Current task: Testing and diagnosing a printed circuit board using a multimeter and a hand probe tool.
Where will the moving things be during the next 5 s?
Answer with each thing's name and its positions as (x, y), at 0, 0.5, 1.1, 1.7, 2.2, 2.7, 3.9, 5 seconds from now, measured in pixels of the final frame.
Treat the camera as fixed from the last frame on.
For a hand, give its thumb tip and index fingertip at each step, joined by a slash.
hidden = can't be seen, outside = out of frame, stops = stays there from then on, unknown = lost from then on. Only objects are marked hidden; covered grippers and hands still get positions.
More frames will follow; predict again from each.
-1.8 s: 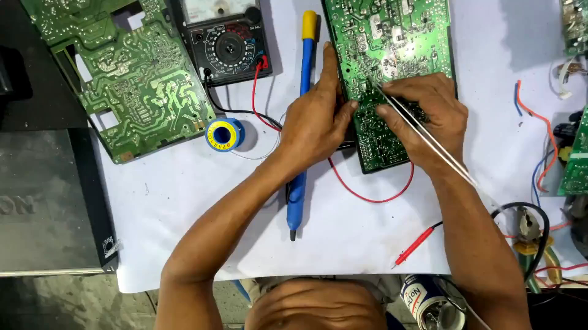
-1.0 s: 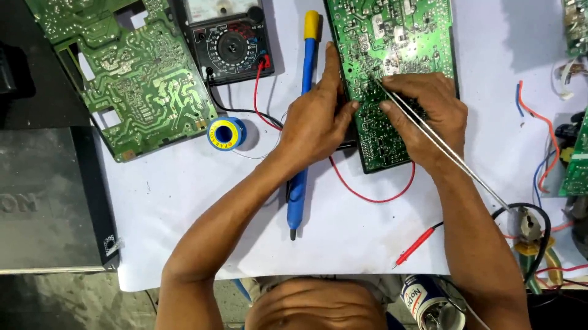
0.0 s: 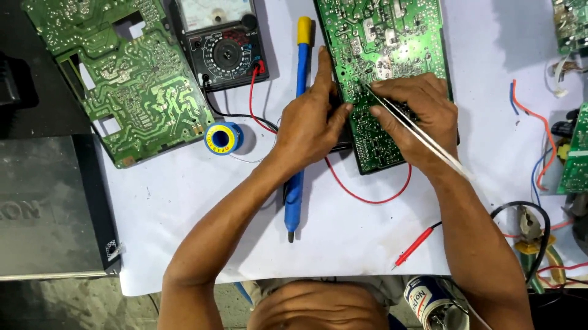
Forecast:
long metal tweezers: (432, 147) (447, 149) (447, 149) (442, 150) (440, 152) (464, 149) (460, 153) (449, 157)
right hand: (370, 106)/(376, 91) (375, 103)/(380, 89) (373, 105)/(377, 89) (378, 99)/(382, 85) (372, 108)/(374, 95) (386, 103)/(387, 99) stops

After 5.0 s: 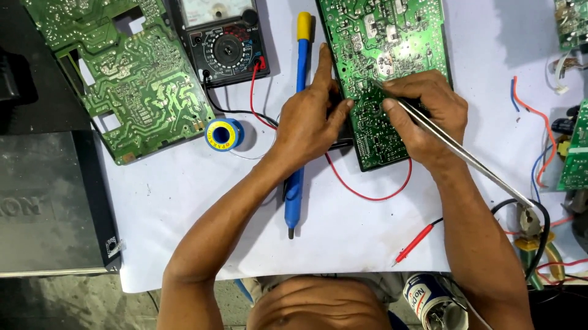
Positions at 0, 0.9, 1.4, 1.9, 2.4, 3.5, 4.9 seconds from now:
long metal tweezers: (457, 147) (489, 59) (474, 59) stops
green circuit board with black rim: (389, 58) (386, 59) (390, 55) (391, 35) stops
black multimeter probe: (344, 142) (344, 142) (315, 108) (327, 76) (326, 95) (360, 114) (359, 110)
red multimeter probe with red lead: hidden hidden hidden (399, 147) (388, 144) (422, 116) (434, 104)
left hand: (350, 103)/(325, 46) (327, 136)/(328, 140) (299, 117)/(300, 86) (329, 123)/(356, 72) (332, 101)/(347, 90) (381, 115)/(384, 104) (376, 111)/(380, 98)
right hand: (385, 98)/(389, 91) (474, 67)/(487, 79) (427, 73)/(461, 58) (451, 63)/(461, 48) (414, 171)/(404, 167) (411, 145)/(394, 100) (403, 98)/(406, 95)

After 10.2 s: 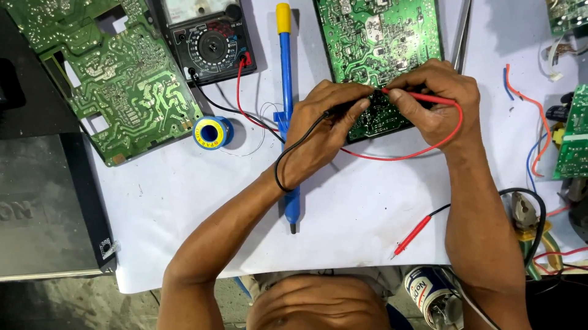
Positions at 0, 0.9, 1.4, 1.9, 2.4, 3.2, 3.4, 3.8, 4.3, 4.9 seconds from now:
black multimeter probe: (347, 105) (352, 106) (349, 95) (341, 99) (341, 101) (342, 96) (340, 91) (342, 93) (340, 98) (337, 103)
red multimeter probe with red lead: (417, 95) (422, 98) (433, 91) (417, 95) (409, 103) (411, 94) (410, 91) (420, 88) (420, 97) (412, 99)
left hand: (368, 105)/(372, 91) (372, 107)/(378, 92) (373, 93)/(375, 81) (366, 91)/(372, 76) (366, 93)/(373, 78) (370, 82)/(377, 66) (367, 77)/(373, 59) (370, 79)/(376, 61) (366, 82)/(372, 67) (364, 91)/(370, 75)
right hand: (390, 91)/(391, 88) (398, 90)/(397, 91) (414, 82)/(408, 81) (393, 83)/(393, 82) (387, 90)/(389, 86) (389, 80)/(391, 76) (385, 81)/(388, 68) (399, 75)/(399, 65) (396, 85)/(395, 84) (388, 89)/(386, 83)

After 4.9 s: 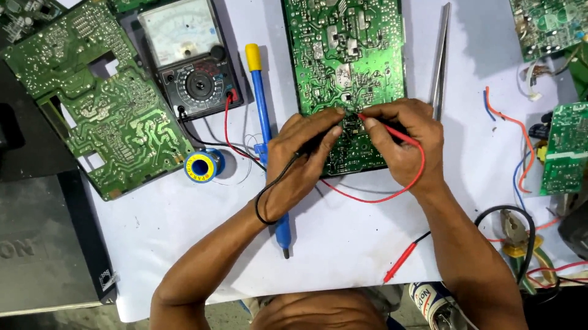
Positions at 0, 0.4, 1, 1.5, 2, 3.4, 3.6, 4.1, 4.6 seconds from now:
red multimeter probe with red lead: (390, 130) (380, 135) (384, 128) (386, 133) (385, 132) (379, 140) (379, 141) (377, 136) (375, 133)
right hand: (368, 120)/(365, 115) (359, 126)/(361, 116) (362, 120)/(362, 111) (364, 120)/(363, 115) (363, 124)/(361, 117) (354, 129)/(354, 116) (353, 130)/(353, 118) (354, 127)/(355, 116) (353, 126)/(355, 114)

